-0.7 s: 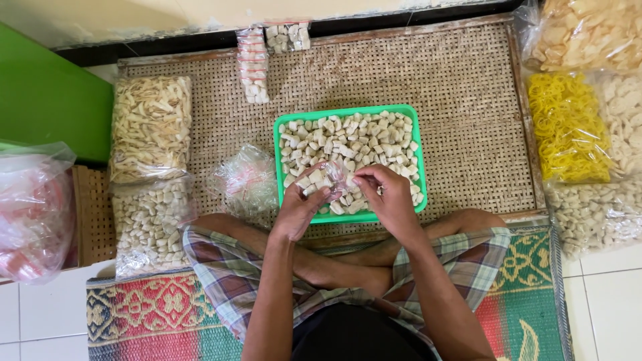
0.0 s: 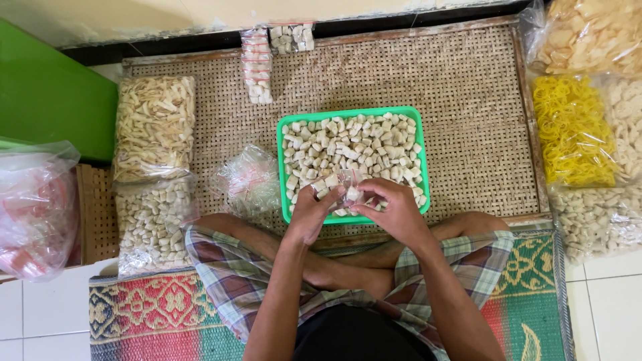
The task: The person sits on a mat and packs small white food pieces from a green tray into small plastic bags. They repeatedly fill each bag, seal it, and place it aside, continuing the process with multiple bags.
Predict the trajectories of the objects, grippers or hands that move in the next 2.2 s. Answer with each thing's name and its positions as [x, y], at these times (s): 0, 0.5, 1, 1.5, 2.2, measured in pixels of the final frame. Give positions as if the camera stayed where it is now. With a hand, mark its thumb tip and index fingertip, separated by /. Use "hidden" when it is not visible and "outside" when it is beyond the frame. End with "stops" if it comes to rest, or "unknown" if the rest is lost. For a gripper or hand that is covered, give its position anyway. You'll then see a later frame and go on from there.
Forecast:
right hand: [356, 208]/[357, 190] [366, 199]/[368, 187] [364, 201]/[364, 184] [371, 193]/[369, 193] [369, 198]/[365, 194]

